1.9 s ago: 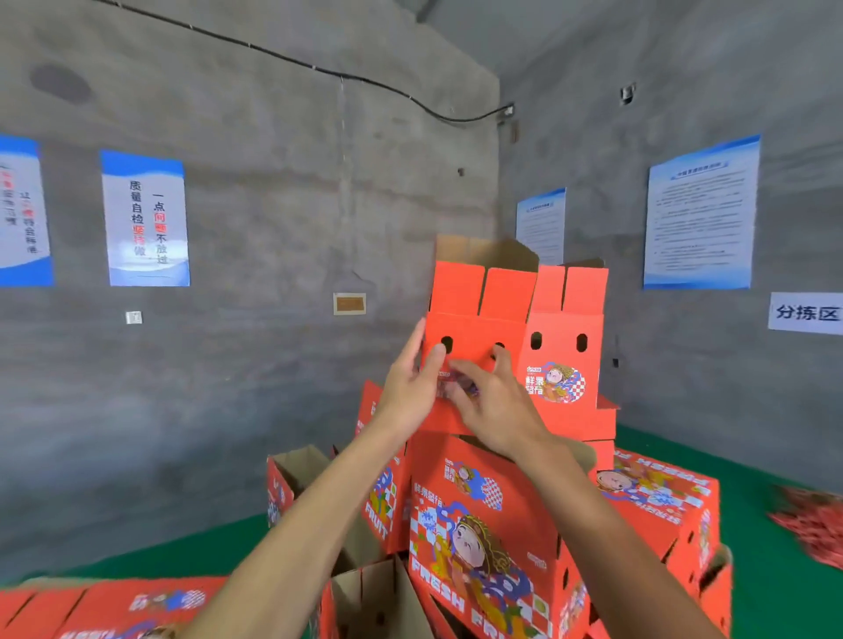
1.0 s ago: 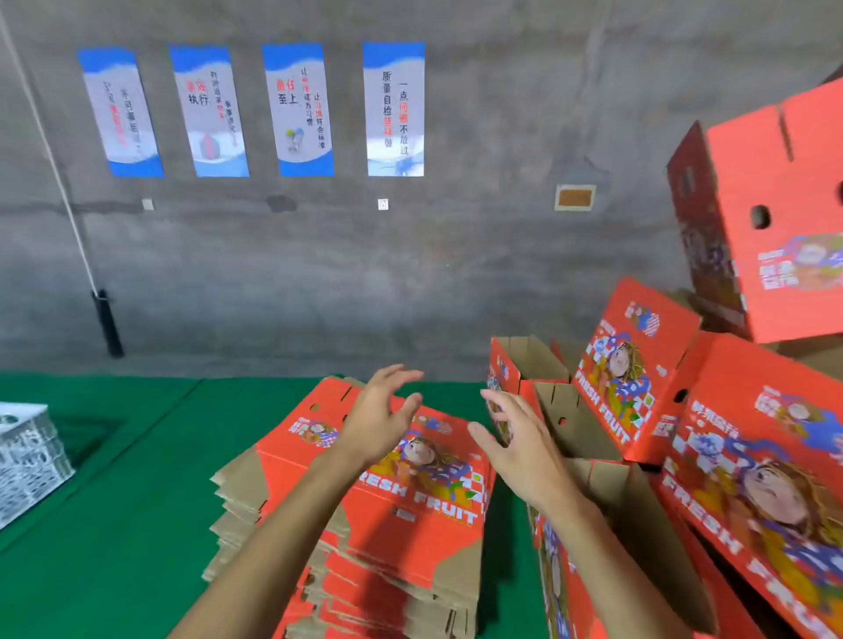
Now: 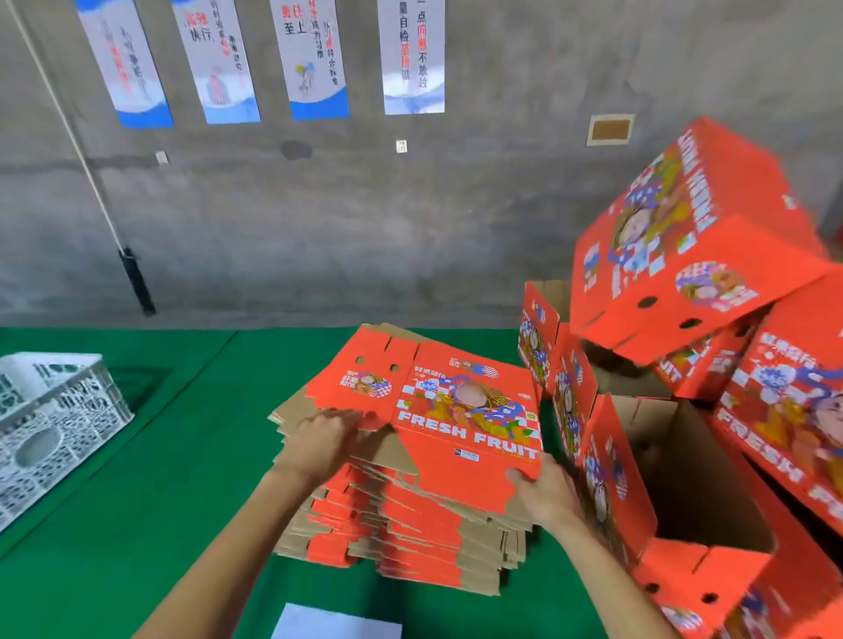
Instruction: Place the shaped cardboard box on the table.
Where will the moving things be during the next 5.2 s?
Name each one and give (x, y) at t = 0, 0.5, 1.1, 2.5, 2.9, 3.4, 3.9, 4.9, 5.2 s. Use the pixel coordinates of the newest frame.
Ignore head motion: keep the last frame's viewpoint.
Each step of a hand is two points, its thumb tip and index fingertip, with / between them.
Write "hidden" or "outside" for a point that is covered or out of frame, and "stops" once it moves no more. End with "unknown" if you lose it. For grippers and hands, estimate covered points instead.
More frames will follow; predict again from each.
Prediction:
red fruit cardboard box: (428, 408) (420, 351) (418, 352) (417, 366) (417, 377) (419, 389) (419, 376) (510, 161) outside
left hand: (363, 428)/(366, 418) (284, 311)/(294, 324) (251, 258)/(276, 233) (360, 276)/(376, 240) (374, 273)/(378, 281) (379, 271)/(389, 273) (376, 263)/(384, 270) (401, 65)/(415, 80) (742, 50)/(710, 31)
right hand: (509, 472)/(521, 466) (548, 334)/(535, 335) (562, 293)/(563, 303) (486, 250)/(503, 279) (467, 277)/(469, 249) (447, 325)/(462, 275) (547, 310)/(529, 339) (544, 247)/(576, 181) (742, 191)/(753, 123)

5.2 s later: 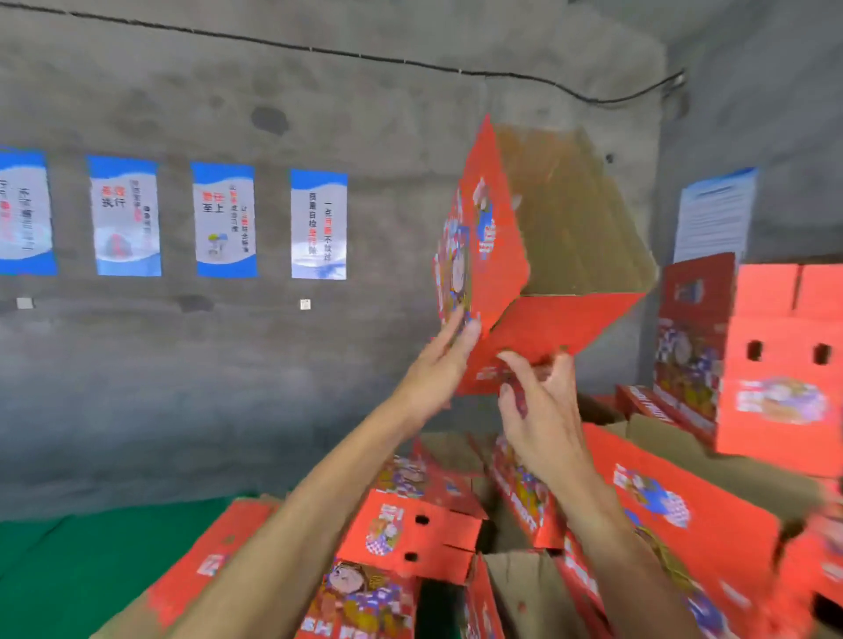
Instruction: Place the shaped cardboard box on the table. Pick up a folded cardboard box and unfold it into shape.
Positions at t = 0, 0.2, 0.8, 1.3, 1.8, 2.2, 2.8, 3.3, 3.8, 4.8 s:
red fruit cardboard box: (533, 270) (625, 265) (581, 341) stops
red fruit cardboard box: (290, 580) (290, 580) (290, 580) (290, 580) (290, 580) (223, 602) (250, 524) (247, 554) (245, 584) (308, 574)
left hand: (479, 321)/(469, 301) (560, 311)/(567, 306) (598, 353)/(602, 346) (341, 488)/(344, 474) outside/(245, 606) outside/(237, 616) (167, 443)/(183, 448) (163, 438)/(177, 434) (207, 472)/(199, 465) (276, 476)/(279, 442)
right hand: (509, 392)/(505, 352) (602, 385)/(592, 346) (616, 394)/(610, 375) (371, 538)/(376, 507) outside/(286, 622) outside/(288, 634) (347, 533)/(367, 473) (368, 448)/(410, 483) (316, 481)/(352, 484) (383, 446)/(395, 466)

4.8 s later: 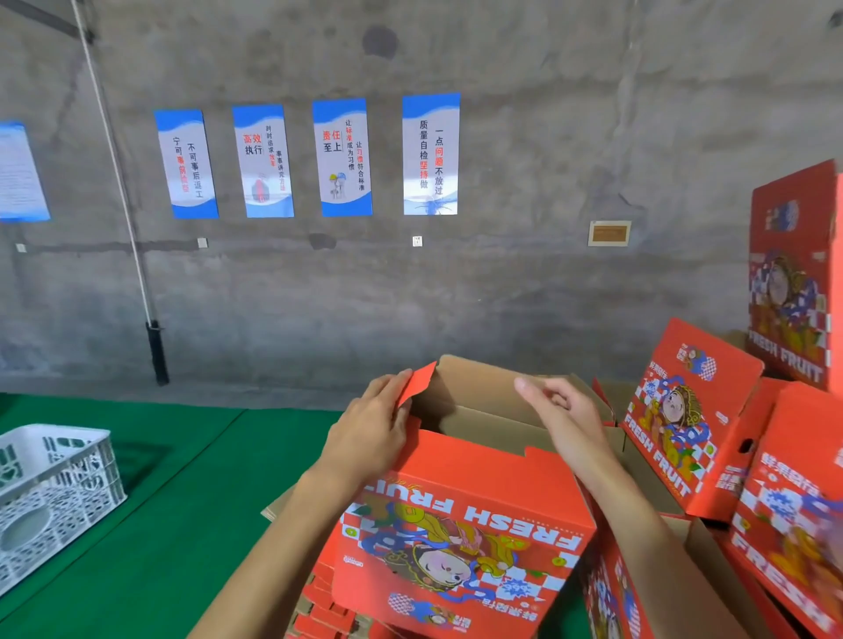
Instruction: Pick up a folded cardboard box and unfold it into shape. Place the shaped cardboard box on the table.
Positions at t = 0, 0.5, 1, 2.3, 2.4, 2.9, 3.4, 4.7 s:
red fruit cardboard box: (461, 507) (462, 512) (466, 535) (490, 431) (511, 391) (631, 283) (653, 406) (640, 417)
red fruit cardboard box: (516, 476) (516, 476) (516, 476) (516, 476) (516, 476) (516, 476) (516, 476) (462, 444)
left hand: (409, 400)/(411, 368) (417, 420)/(418, 406) (434, 430)/(422, 394) (415, 337)/(414, 318) (424, 319)/(411, 296) (601, 352)/(572, 325) (611, 387)/(629, 400) (388, 449)/(373, 448)
right hand: (520, 382)/(531, 405) (553, 367)/(517, 407) (480, 455)/(493, 418) (599, 488)/(583, 453) (616, 459)/(608, 409) (636, 390)/(619, 372) (637, 457)/(634, 438) (541, 496)/(555, 506)

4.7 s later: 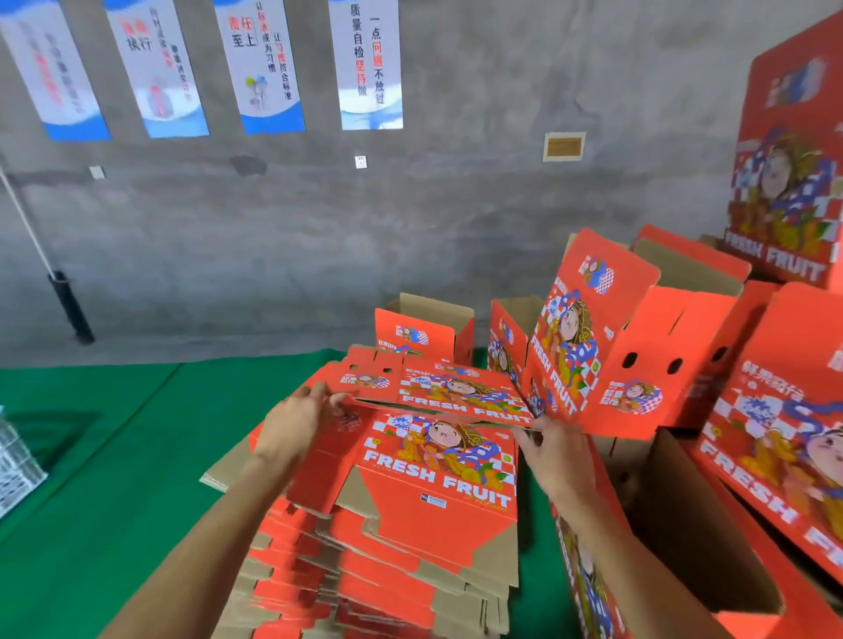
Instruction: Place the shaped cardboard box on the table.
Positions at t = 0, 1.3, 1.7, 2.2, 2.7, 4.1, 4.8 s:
red fruit cardboard box: (428, 389) (377, 436) (384, 443) (392, 470) (434, 494) (435, 406) (385, 348)
left hand: (341, 397)/(324, 397) (309, 327)/(277, 310) (338, 363)/(344, 292) (328, 349)/(335, 337) (349, 401)/(361, 386) (265, 387)/(282, 308) (271, 409)/(302, 403)
right hand: (514, 427)/(528, 434) (529, 289)/(520, 301) (461, 312)/(442, 288) (427, 374)/(449, 366) (486, 356)/(498, 366) (546, 412)/(513, 419) (493, 410)/(496, 323)

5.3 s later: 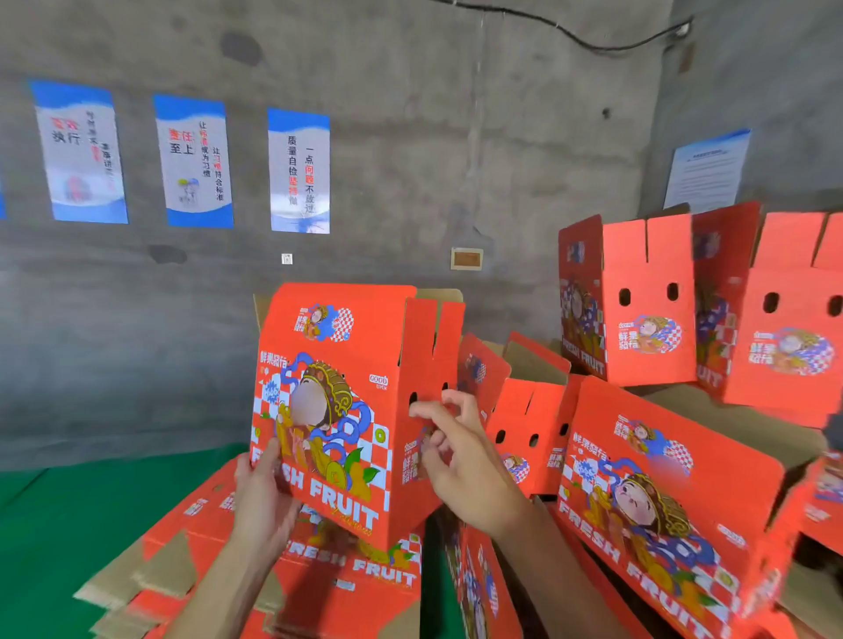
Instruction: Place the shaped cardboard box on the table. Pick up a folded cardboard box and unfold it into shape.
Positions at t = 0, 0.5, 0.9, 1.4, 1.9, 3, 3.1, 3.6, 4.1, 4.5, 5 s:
red fruit cardboard box: (356, 408) (577, 247) (633, 263) (409, 436) stops
red fruit cardboard box: (323, 553) (323, 553) (323, 553) (323, 553) (235, 561) hidden hidden hidden outside outside outside
left hand: (284, 438)/(286, 431) (513, 311)/(493, 293) (533, 328)/(534, 313) (322, 477)/(322, 453) (197, 606)/(146, 556) (155, 600)/(138, 577) (124, 610)/(99, 590) outside outside outside outside
right hand: (430, 442)/(405, 417) (553, 356)/(542, 331) (551, 375)/(533, 348) (412, 526)/(405, 493) (377, 637)/(396, 637) (429, 555)/(412, 580) (432, 533)/(428, 584) (389, 595)/(373, 607) outside outside outside

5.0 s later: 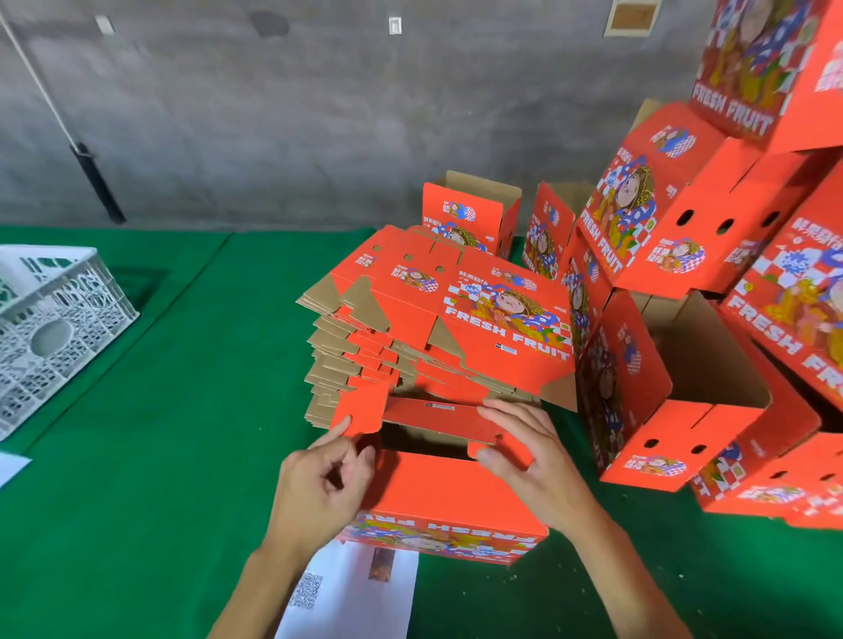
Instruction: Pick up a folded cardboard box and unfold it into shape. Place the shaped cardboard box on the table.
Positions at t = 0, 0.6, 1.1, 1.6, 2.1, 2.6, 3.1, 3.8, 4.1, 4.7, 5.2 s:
red fruit cardboard box: (441, 481) (442, 476) (436, 479) (432, 472) (412, 469) (350, 432) (299, 261) outside hidden outside outside
left hand: (367, 442)/(337, 480) (358, 437)/(361, 431) (368, 411)/(368, 407) (419, 436)/(387, 388) (370, 416)/(352, 376) (257, 405)/(245, 371) (197, 337)/(189, 301) outside outside outside outside
right hand: (479, 448)/(478, 409) (509, 374)/(483, 371) (464, 457)/(463, 411) (464, 433)/(479, 395) (507, 497)/(499, 487) (452, 450)/(441, 411) (386, 377)/(352, 351) outside outside outside outside

